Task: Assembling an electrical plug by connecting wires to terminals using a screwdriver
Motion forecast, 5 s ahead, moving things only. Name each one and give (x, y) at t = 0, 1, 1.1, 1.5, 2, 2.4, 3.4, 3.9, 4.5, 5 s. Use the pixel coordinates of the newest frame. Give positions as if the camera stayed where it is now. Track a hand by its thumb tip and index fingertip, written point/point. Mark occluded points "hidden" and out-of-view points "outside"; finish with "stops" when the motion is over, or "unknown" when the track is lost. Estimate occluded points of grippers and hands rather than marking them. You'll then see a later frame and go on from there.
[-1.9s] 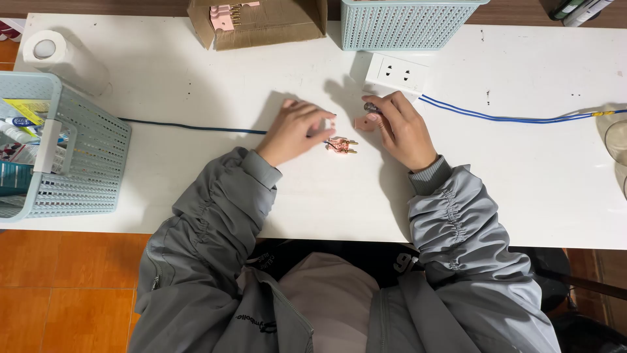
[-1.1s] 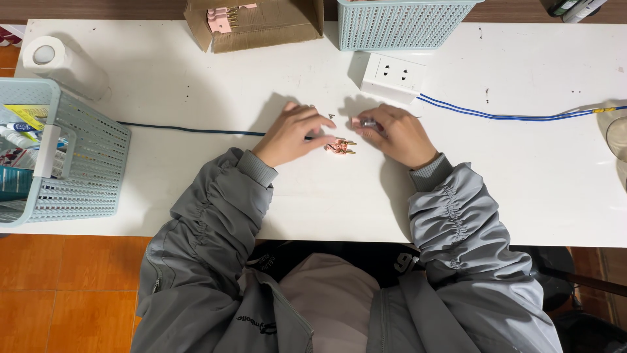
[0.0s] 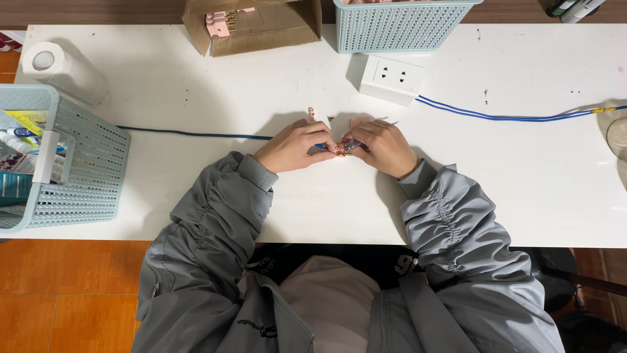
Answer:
left hand: (332, 154)/(328, 151) (330, 154)/(327, 137) stops

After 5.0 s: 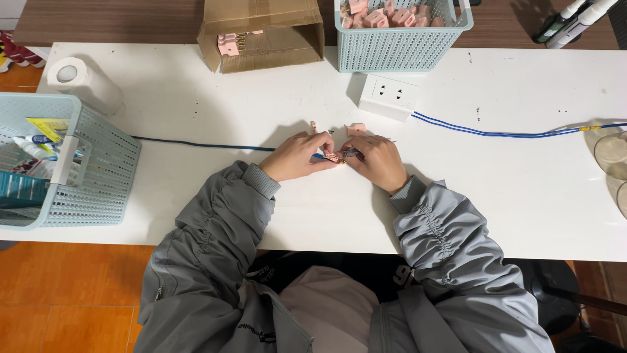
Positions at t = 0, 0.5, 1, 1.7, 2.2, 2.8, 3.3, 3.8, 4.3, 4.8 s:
pink plug base with brass prongs: (336, 157) (281, 159) (338, 156) (338, 157) (336, 158) (337, 158) stops
clear-handled screwdriver: (352, 153) (351, 155) (352, 152) (354, 158) (354, 161) (353, 161) (351, 167) (380, 128) (369, 130) (360, 131)
right hand: (345, 157)/(346, 147) (343, 157)/(341, 149) (344, 155)/(347, 147) (343, 162)/(345, 156) (344, 161)/(347, 159) (346, 160)/(347, 156) (348, 163)/(348, 158) (367, 135)/(367, 117) (365, 132)/(374, 111) (361, 133)/(367, 109)

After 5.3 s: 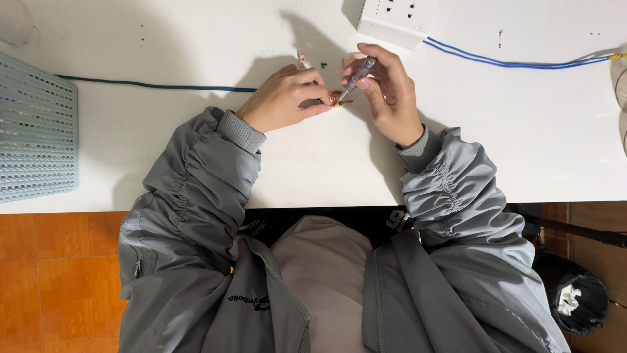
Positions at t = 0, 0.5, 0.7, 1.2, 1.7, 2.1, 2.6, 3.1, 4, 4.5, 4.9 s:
clear-handled screwdriver: (358, 76) (352, 80) (352, 81) (352, 86) (351, 88) (353, 87) (351, 89) (361, 82) (358, 103) stops
right hand: (362, 79)/(361, 50) (360, 80)/(354, 49) (348, 81)/(350, 57) (349, 88)/(343, 61) (341, 96)/(337, 72) (350, 90)/(341, 67) (344, 95)/(343, 69) (362, 86)/(369, 52) (338, 109)/(339, 102) stops

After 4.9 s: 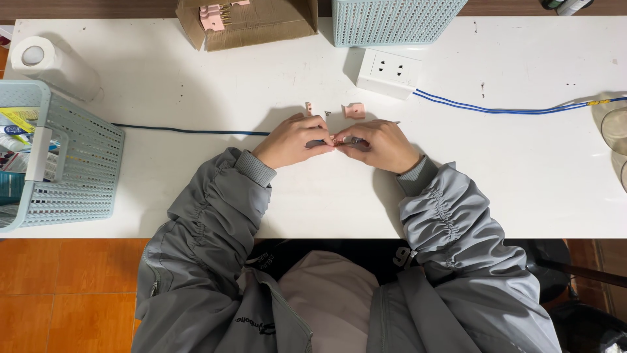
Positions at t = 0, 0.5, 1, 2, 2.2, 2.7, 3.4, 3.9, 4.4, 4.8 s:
clear-handled screwdriver: (359, 142) (365, 128) (356, 132) (359, 135) (360, 136) (357, 134) (374, 105) (415, 84) (374, 107) (372, 107)
small pink cord clamp: (309, 107) (309, 107) (309, 107) (309, 107) (309, 107) (309, 107) (308, 110) (334, 121) hidden hidden
left hand: (331, 146)/(327, 145) (334, 149)/(331, 146) (332, 149)/(326, 133) (332, 148)/(327, 134) (334, 149)/(328, 132) (324, 130)/(328, 127) (307, 119)/(308, 101) (334, 130)/(334, 117) (344, 146)/(345, 131) (344, 144)/(343, 133)
right hand: (340, 148)/(340, 140) (347, 132)/(346, 127) (337, 135)/(340, 133) (342, 151)/(341, 133) (339, 152)/(340, 130) (344, 149)/(344, 131) (370, 107)/(364, 87) (410, 80)/(427, 61) (369, 108)/(381, 82) (368, 107)/(379, 80)

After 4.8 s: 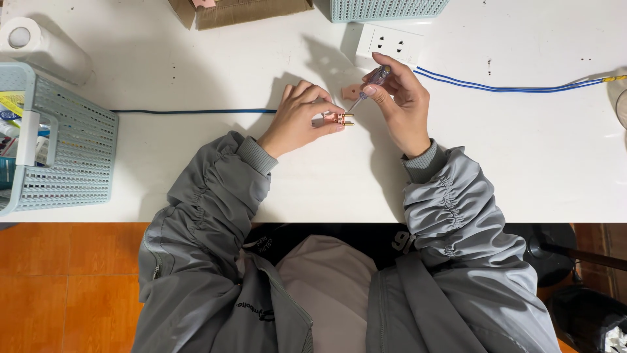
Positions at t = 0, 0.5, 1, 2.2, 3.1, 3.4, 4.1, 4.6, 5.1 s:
clear-handled screwdriver: (369, 86) (369, 86) (358, 91) (349, 99) (349, 100) (348, 100) (374, 94) (357, 110) (356, 110)
pink plug cover: (351, 92) (351, 92) (351, 92) hidden hidden hidden (351, 95) (334, 117) (333, 118)
left hand: (342, 127)/(341, 115) (341, 127)/(339, 114) (341, 127)/(336, 114) (340, 129)/(329, 118) (340, 129)/(328, 118) (340, 129)/(328, 118) (311, 86)/(310, 87) (300, 98)/(324, 101) (322, 104)/(323, 105)
right hand: (365, 87)/(377, 57) (372, 84)/(379, 54) (353, 91)/(363, 70) (339, 106)/(341, 84) (340, 107)/(341, 83) (338, 107)/(341, 79) (356, 106)/(360, 88) (342, 128)/(342, 109) (341, 128)/(341, 108)

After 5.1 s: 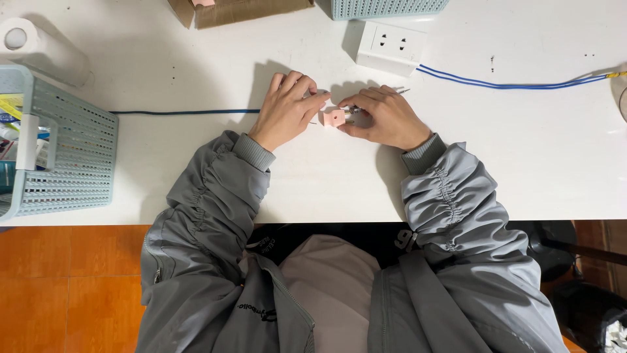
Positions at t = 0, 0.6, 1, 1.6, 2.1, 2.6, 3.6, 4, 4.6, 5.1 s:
pink plug base with brass prongs: (334, 121) (336, 120) (338, 117) (338, 110) (331, 88) (323, 90) (305, 58) (302, 56) (322, 71) (324, 72)
clear-handled screwdriver: (357, 108) (358, 110) (358, 110) (360, 107) (368, 88) (355, 86) (338, 80) (332, 85) (351, 80) (347, 84)
pink plug cover: (334, 117) (336, 116) (337, 114) (336, 106) (328, 86) (319, 87) (303, 61) (300, 59) (319, 73) (322, 76)
left hand: (322, 103)/(324, 103) (321, 99)/(316, 100) (334, 109)/(329, 108) (333, 106)/(336, 94) (321, 90)/(325, 85) (310, 83)/(317, 73) (303, 71)/(301, 61) (301, 68)/(301, 58) (322, 84)/(325, 74) (317, 81)/(327, 75)
right hand: (342, 127)/(342, 106) (344, 126)/(346, 108) (342, 124)/(345, 106) (339, 118)/(343, 97) (341, 100)/(354, 70) (339, 87)/(337, 78) (324, 85)/(328, 78) (322, 89)/(322, 86) (328, 75)/(325, 75) (325, 80)/(325, 79)

